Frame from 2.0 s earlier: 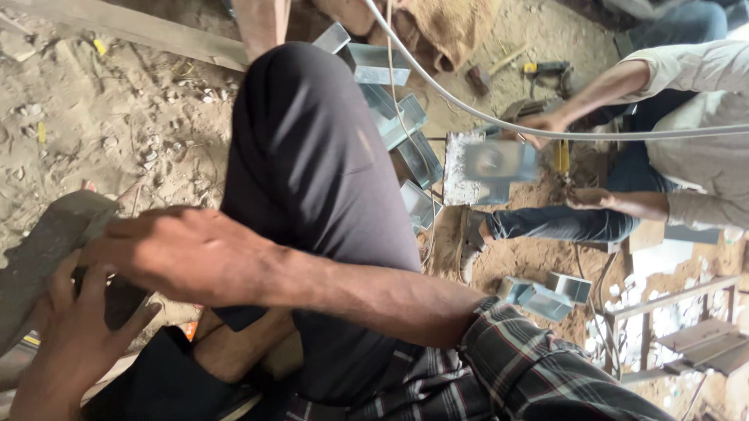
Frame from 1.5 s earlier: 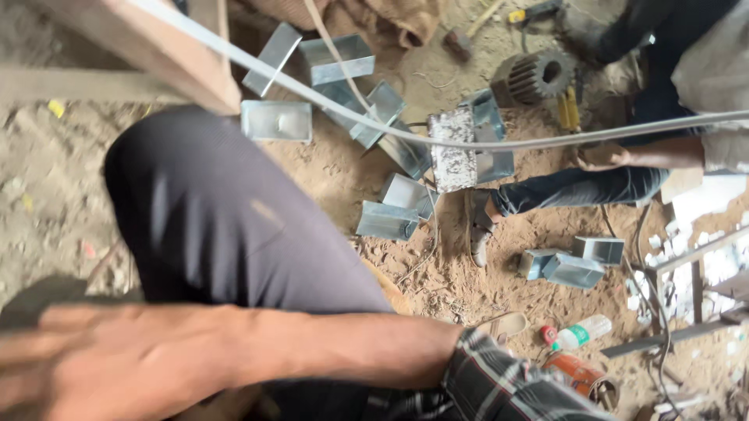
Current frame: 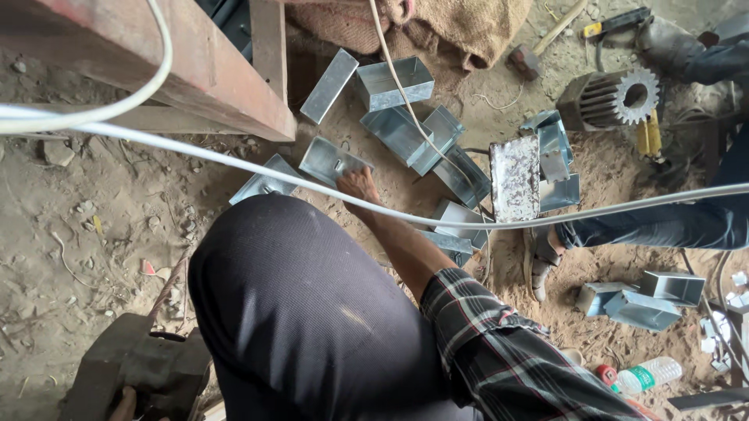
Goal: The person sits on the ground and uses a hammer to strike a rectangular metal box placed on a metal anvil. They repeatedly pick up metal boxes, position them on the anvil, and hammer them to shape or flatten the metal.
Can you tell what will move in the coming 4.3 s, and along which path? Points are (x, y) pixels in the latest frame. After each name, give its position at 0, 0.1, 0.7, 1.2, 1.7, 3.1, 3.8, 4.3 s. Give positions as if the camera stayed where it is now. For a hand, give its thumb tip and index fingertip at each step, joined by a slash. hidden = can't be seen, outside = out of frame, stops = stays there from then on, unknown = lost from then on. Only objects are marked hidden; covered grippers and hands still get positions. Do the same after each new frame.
rectangular galvanized metal box: (332, 163) (336, 159) (335, 158) (346, 170) (364, 185) (547, 382) (54, 393) outside
left hand: (155, 400)/(136, 375) (155, 399)/(137, 374) (154, 394)/(136, 371) (154, 392)/(139, 372) (150, 398)/(133, 380) outside outside outside
right hand: (338, 183)/(341, 186) (337, 199)/(335, 184) (310, 192)/(316, 175) (363, 187)/(356, 179) (373, 198)/(372, 194) (576, 407)/(561, 355) outside/(56, 404) (147, 408)/(141, 381)

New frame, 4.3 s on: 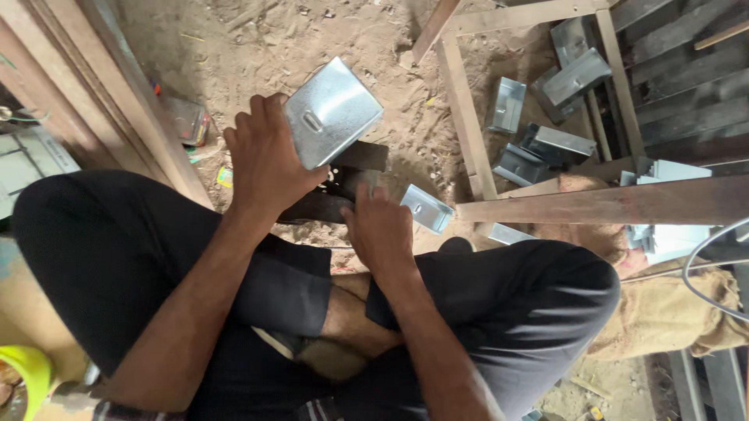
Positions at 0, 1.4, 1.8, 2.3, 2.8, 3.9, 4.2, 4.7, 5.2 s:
rectangular galvanized metal box: (330, 113) (337, 139) (338, 141) (338, 149) (333, 162) (331, 164) stops
ball-peen hammer: hidden (429, 74) (386, 131) (365, 158) (401, 115) (333, 175) (395, 131) (355, 157) (338, 172)
left hand: (325, 168)/(281, 101) (276, 143)/(321, 81) (279, 146)/(323, 86) (283, 138)/(328, 85) (285, 142)/(327, 108) (303, 124)/(337, 99) (292, 135)/(328, 108) (279, 143)/(326, 113) (294, 135)/(330, 109)
right hand: (354, 204)/(372, 195) (432, 178)/(431, 188) (421, 187)/(423, 202) (392, 204)/(399, 216) (423, 207)/(421, 215) (365, 237)/(372, 222) (393, 229)/(398, 219) (375, 236)/(382, 232) (374, 231)/(383, 226)

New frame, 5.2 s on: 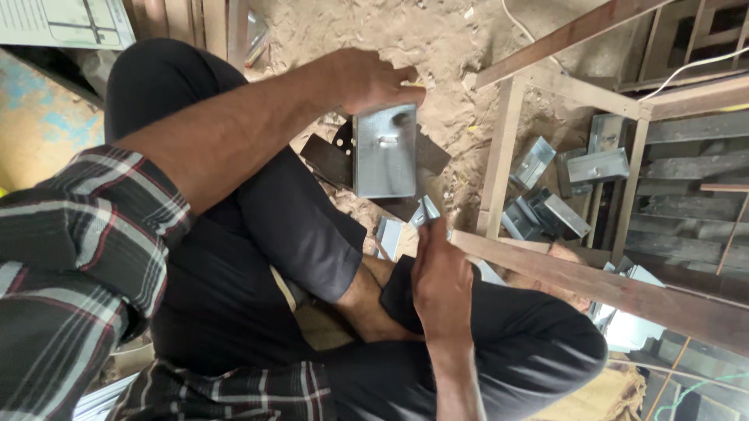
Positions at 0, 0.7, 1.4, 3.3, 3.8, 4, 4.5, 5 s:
rectangular galvanized metal box: (385, 150) (382, 154) (384, 160) hidden hidden hidden (407, 155) (411, 151)
ball-peen hammer: (421, 164) (487, 153) (411, 177) hidden (466, 227) (492, 226) (491, 236) (491, 198)
left hand: (369, 106)/(415, 99) (356, 105)/(411, 104) (356, 115)/(414, 111) unknown
right hand: (431, 230)/(439, 229) (453, 240)/(462, 232) (427, 242)/(427, 241) (415, 229)/(417, 210) (449, 239)/(424, 218) (480, 255)/(433, 232) (460, 259)/(457, 245) (453, 261)/(488, 232)

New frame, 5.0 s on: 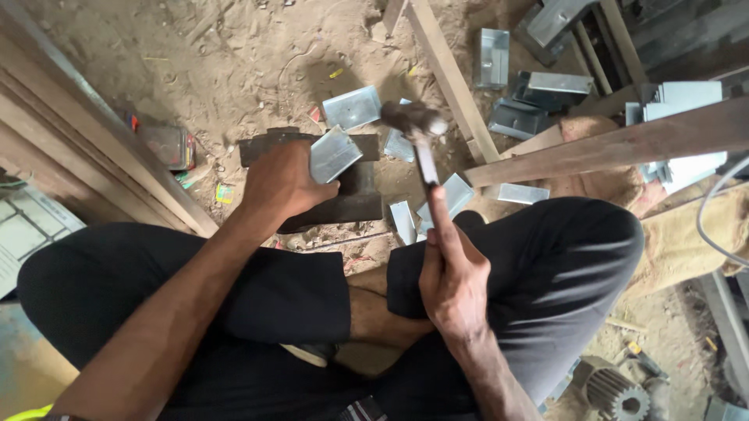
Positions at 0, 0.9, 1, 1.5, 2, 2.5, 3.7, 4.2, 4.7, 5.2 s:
rectangular galvanized metal box: (332, 157) (330, 153) (329, 153) (308, 168) (303, 124) (305, 129) (307, 167) (310, 165) (313, 162) (317, 159)
ball-peen hammer: (424, 152) (386, 118) (396, 111) (411, 145) (399, 140) (365, 143) (417, 145) (415, 160) (365, 178) (365, 195)
left hand: (333, 191)/(309, 166) (328, 189)/(308, 167) (327, 188)/(308, 165) (339, 166)/(334, 146) (293, 129)/(299, 132) (345, 161)/(339, 194) (305, 177)/(282, 125) (312, 173)/(288, 118) (317, 172)/(299, 128) (315, 172)/(293, 145)
right hand: (433, 233)/(440, 189) (414, 212)/(410, 163) (413, 211)/(413, 162) (414, 206)/(430, 162) (408, 208)/(419, 161) (387, 213)/(386, 163) (403, 214)/(409, 195) (388, 232)/(414, 209) (373, 246)/(385, 224) (382, 261)/(388, 247)

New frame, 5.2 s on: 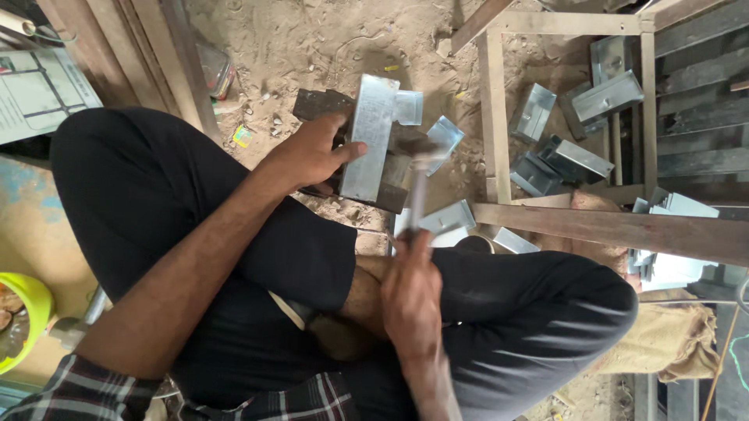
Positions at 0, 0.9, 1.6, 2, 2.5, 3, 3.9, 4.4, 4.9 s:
rectangular galvanized metal box: (370, 138) (372, 139) (379, 109) (379, 120) (377, 114) (390, 109) (379, 97) (386, 105) (391, 112)
ball-peen hammer: (419, 185) (436, 216) (455, 196) (451, 197) (448, 195) (448, 195) (482, 159) (442, 146) (460, 136)
left hand: (367, 149)/(351, 117) (368, 151)/(343, 132) (327, 57)/(412, 98) (326, 84)/(378, 103) (321, 68)/(388, 94) (378, 127)/(384, 76) (380, 147)/(365, 62) (378, 156)/(372, 64) (379, 160)/(374, 63)
right hand: (410, 250)/(422, 239) (428, 286)/(416, 284) (461, 249)/(427, 251) (456, 245)/(424, 248) (457, 244)/(422, 246) (446, 245)/(425, 243) (451, 236)/(482, 185) (437, 224)/(466, 172) (448, 220)/(476, 172)

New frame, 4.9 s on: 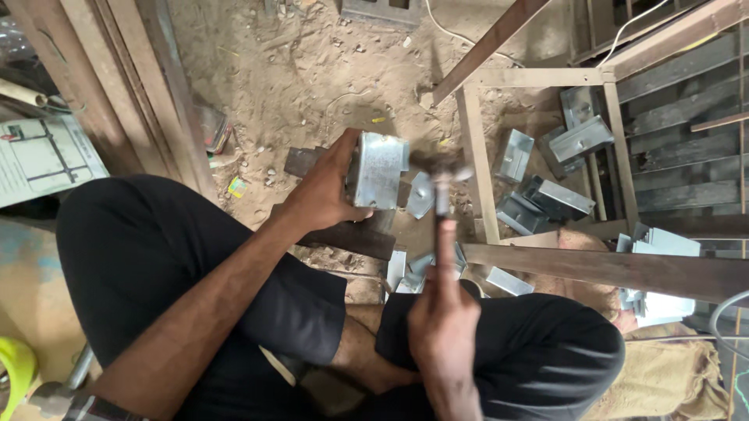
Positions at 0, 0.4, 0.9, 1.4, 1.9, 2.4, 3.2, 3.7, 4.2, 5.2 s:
rectangular galvanized metal box: (378, 171) (377, 172) (376, 175) (375, 197) (359, 212) (363, 205) (377, 154) (375, 153) (378, 163) (361, 172)
ball-peen hammer: (441, 193) (441, 187) (465, 179) (487, 213) (472, 215) (466, 214) (462, 211) (434, 201) (451, 201) (474, 207)
left hand: (368, 214)/(360, 129) (370, 215)/(360, 127) (371, 218)/(362, 131) (345, 176)/(381, 170) (317, 152)/(377, 172) (321, 149)/(376, 163) (391, 203)/(364, 124) (380, 200)/(359, 110) (375, 208)/(359, 119) (370, 202)/(352, 126)
right hand: (436, 272)/(458, 226) (441, 262)/(469, 218) (447, 263)/(476, 215) (465, 264)/(487, 234) (455, 265)/(476, 232) (451, 262)/(472, 230) (449, 262)/(471, 228) (430, 282)/(446, 229) (438, 276)/(460, 230) (456, 261)/(480, 224)

